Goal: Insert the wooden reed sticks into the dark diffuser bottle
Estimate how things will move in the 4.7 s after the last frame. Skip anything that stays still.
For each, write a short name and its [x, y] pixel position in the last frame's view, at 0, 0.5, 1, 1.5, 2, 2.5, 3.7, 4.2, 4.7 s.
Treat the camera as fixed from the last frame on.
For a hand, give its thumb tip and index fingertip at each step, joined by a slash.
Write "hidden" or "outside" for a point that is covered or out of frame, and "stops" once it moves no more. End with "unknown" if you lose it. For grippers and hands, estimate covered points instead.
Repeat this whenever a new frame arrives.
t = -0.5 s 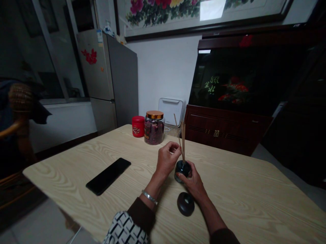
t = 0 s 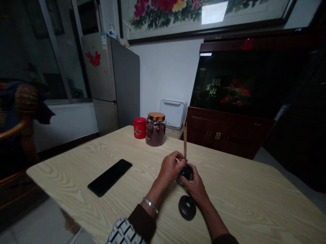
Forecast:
dark glass diffuser bottle: [185, 174] [186, 168] [186, 162] stops
bunch of wooden reed sticks: hidden [186, 140] [189, 137] [189, 137] [189, 137] [189, 137] [189, 137] [194, 133] [170, 178]
left hand: [184, 160]/[184, 160] [169, 164]/[169, 168] [171, 167]/[171, 170] [187, 147]/[186, 150] unknown
right hand: [181, 175]/[186, 164] [181, 166]/[188, 160] [187, 166]/[193, 162] [217, 145]/[216, 163] unknown

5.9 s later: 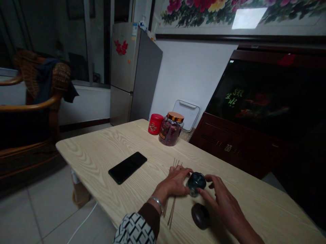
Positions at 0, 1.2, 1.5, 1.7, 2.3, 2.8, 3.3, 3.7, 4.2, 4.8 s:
round black bottle cap: [201, 216] [204, 171] [202, 170] [201, 171] [201, 171] [202, 173] [201, 174] [203, 175] [204, 173] [204, 171]
left hand: [190, 191]/[194, 173] [200, 195]/[196, 177] [199, 195]/[195, 177] [198, 195]/[195, 177] [199, 195]/[194, 177] [198, 195]/[195, 176] [199, 195]/[195, 176] [200, 196]/[196, 178] [201, 192]/[196, 175] [198, 191]/[197, 176]
right hand: [200, 191]/[202, 180] [202, 176]/[200, 165] [198, 174]/[197, 167] [195, 171]/[197, 166] [198, 174]/[196, 163] [200, 176]/[200, 158] [201, 173]/[204, 157] [197, 176]/[200, 159] [199, 173]/[200, 165] [197, 180]/[201, 172]

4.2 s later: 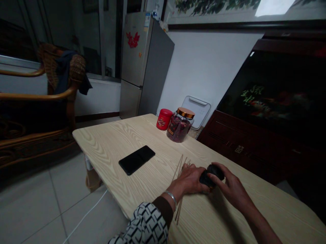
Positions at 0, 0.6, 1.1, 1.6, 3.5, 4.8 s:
dark glass diffuser bottle: [208, 181] [211, 181] [223, 188] [223, 188] [218, 189] [221, 189]
left hand: [212, 193]/[206, 175] [208, 191]/[208, 175] [211, 188]/[207, 178] [276, 116]/[250, 146] [229, 194]/[234, 170] [230, 188]/[226, 165]
right hand: [212, 173]/[212, 164] [208, 180]/[212, 172] [241, 183]/[237, 186] outside [210, 183]/[215, 174] [212, 184]/[216, 175]

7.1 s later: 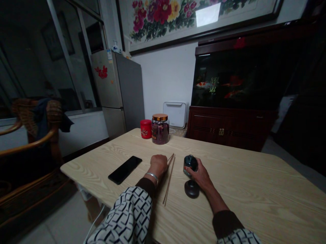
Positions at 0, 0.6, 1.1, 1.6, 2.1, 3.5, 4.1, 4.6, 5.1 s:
wooden reed stick: hidden [161, 161] [172, 139] [178, 130] [188, 138] stops
left hand: [166, 166]/[166, 163] [161, 164]/[162, 160] [174, 143]/[173, 140] [182, 136]/[179, 134] [188, 142]/[187, 139] [165, 170]/[164, 169] [161, 168]/[163, 168] [161, 168]/[162, 168] [161, 166]/[162, 167]

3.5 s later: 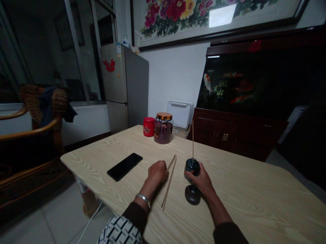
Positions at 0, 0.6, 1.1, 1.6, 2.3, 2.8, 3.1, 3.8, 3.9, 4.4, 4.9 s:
wooden reed stick: [166, 170] [164, 166] [164, 168] [164, 166] [171, 157] [181, 133] [183, 132] [190, 141] [190, 141] [187, 142] [187, 142]
left hand: [166, 171]/[165, 170] [161, 169]/[163, 169] [162, 169]/[163, 169] [162, 166]/[163, 167] [174, 151]/[171, 146] [186, 137]/[182, 134] [188, 137]/[184, 134] [192, 150]/[190, 147] [192, 153]/[191, 150] [173, 155]/[174, 152] [163, 171]/[164, 167]

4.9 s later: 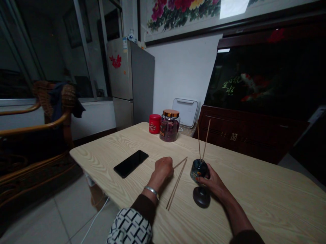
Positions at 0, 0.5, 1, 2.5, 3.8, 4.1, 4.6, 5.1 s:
wooden reed stick: [174, 168] [175, 169] [176, 169] [180, 148] [204, 138] stops
left hand: [171, 170]/[171, 166] [171, 171]/[172, 166] [175, 171]/[175, 166] [182, 150]/[180, 146] [202, 154]/[202, 154] [191, 154]/[190, 155] [177, 174]/[177, 170] [177, 170]/[177, 168]

